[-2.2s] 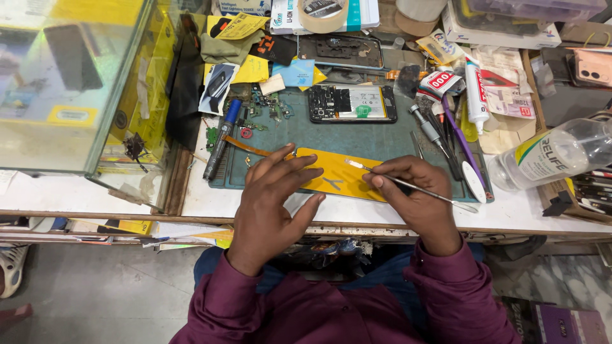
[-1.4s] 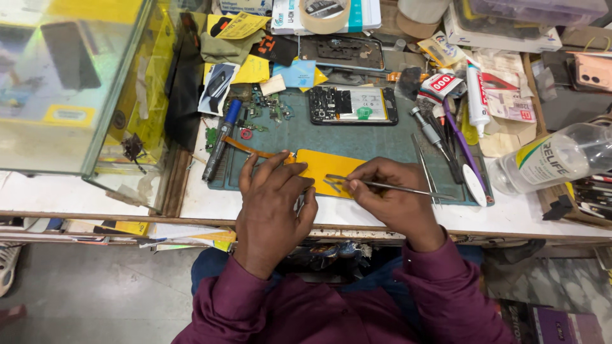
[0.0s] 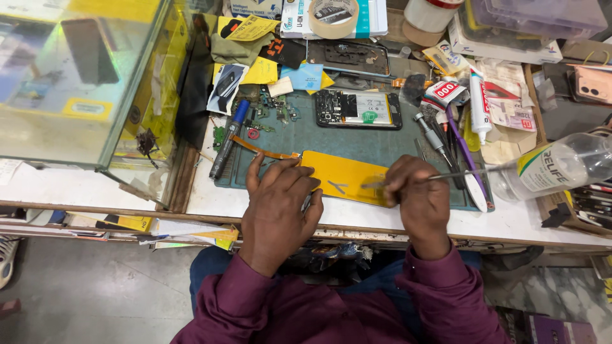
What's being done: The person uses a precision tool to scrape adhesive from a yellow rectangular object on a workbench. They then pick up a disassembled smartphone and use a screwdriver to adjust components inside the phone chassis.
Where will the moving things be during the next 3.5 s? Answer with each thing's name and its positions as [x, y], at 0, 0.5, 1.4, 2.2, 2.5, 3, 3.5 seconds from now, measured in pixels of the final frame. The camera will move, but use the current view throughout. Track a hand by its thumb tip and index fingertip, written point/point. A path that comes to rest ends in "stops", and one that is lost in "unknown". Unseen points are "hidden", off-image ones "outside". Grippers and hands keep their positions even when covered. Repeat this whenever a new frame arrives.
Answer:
thin metal scraper tool: [432, 178] [413, 163] [388, 187] [394, 189] stops
right hand: [421, 171]/[392, 184] [411, 158]/[410, 122] [366, 185]/[364, 179] [362, 185]/[364, 183] stops

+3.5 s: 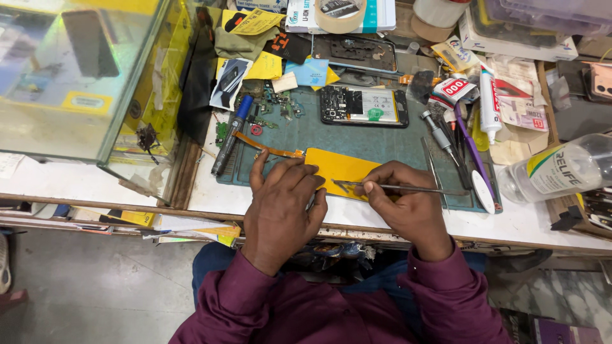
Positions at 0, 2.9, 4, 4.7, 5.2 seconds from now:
thin metal scraper tool: [401, 187] [392, 180] hidden [396, 166] [394, 173]
left hand: [321, 192]/[319, 183] [350, 187]/[339, 166] [349, 187]/[339, 166] [349, 187]/[339, 166] [357, 197]/[343, 171]
right hand: [366, 184]/[367, 183] [383, 162]/[380, 160] [389, 162]/[384, 159] [392, 164]/[387, 162] [387, 171]/[383, 166]

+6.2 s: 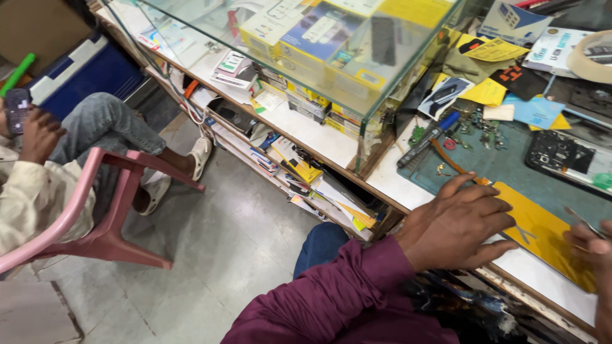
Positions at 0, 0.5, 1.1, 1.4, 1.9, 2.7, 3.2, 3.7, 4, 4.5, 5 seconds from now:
thin metal scraper tool: [591, 228] outside outside outside [609, 275] outside [606, 269] outside outside [607, 272] outside
left hand: [512, 251]/[508, 224] [506, 249]/[502, 223] [486, 238]/[485, 222] [488, 240]/[487, 223] [487, 238]/[486, 222] [489, 241]/[486, 226] stops
right hand: [577, 238]/[582, 232] [580, 249]/[579, 239] [537, 256]/[537, 250] [536, 251]/[538, 246] [532, 250]/[533, 245] [529, 253]/[533, 248] [526, 242]/[527, 234] [535, 247]/[536, 245] [529, 254]/[531, 249] [528, 243]/[530, 238] [527, 252]/[530, 250]

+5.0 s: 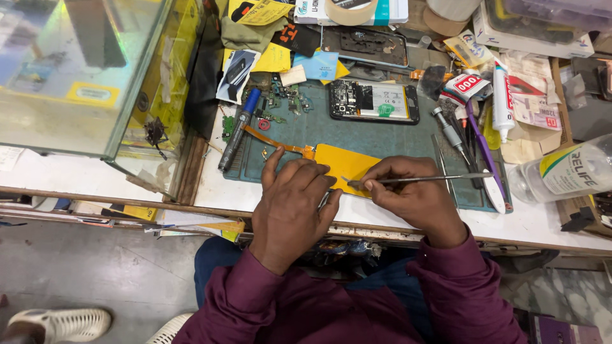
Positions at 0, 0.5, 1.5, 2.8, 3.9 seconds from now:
right hand: [367, 185]/[369, 182] [361, 181]/[360, 173] [367, 184]/[367, 181] [367, 179]/[369, 176] [372, 182]/[373, 178]

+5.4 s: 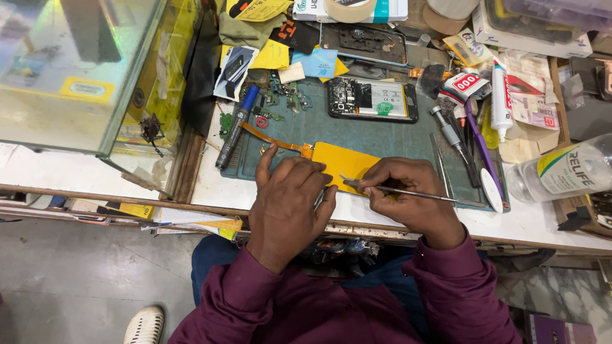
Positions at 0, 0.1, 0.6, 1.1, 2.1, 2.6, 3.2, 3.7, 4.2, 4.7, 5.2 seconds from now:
thin metal scraper tool: [401, 191] [399, 191] [397, 189] [404, 189] [420, 188] [402, 191] [402, 191] [398, 190] [403, 189] [411, 198] [453, 193]
right hand: [369, 193]/[369, 187] [368, 194]/[367, 187] [366, 194]/[366, 189] [367, 192]/[368, 188] [370, 189]/[372, 186] [363, 192]/[364, 187] [363, 192]/[363, 187] [361, 192]/[362, 187] [371, 187]/[375, 182] [366, 190]/[370, 183] [400, 165]/[401, 163]

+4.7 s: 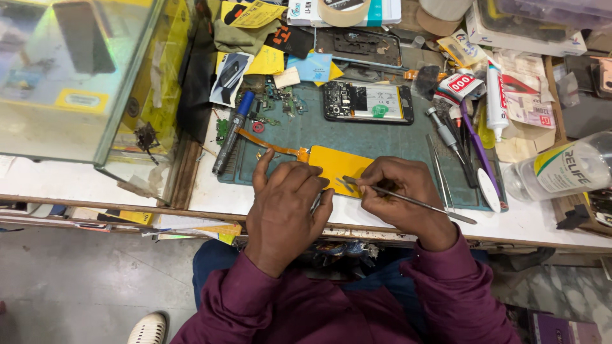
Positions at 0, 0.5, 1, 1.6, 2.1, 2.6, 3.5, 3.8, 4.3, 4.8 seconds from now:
thin metal scraper tool: [409, 200] [451, 194] [452, 179] [397, 187] [424, 197] [429, 200] [409, 190] stops
left hand: [328, 193]/[322, 186] [327, 192]/[323, 181] [314, 187]/[318, 171] [314, 194]/[318, 184] stops
right hand: [365, 193]/[368, 185] [398, 166]/[398, 165] [412, 159]/[414, 153] [362, 187]/[362, 181] [375, 196]/[378, 192] [377, 199]/[378, 195] [368, 186]/[369, 182] [366, 186]/[367, 181] [365, 183]/[367, 180] [361, 186]/[363, 184]

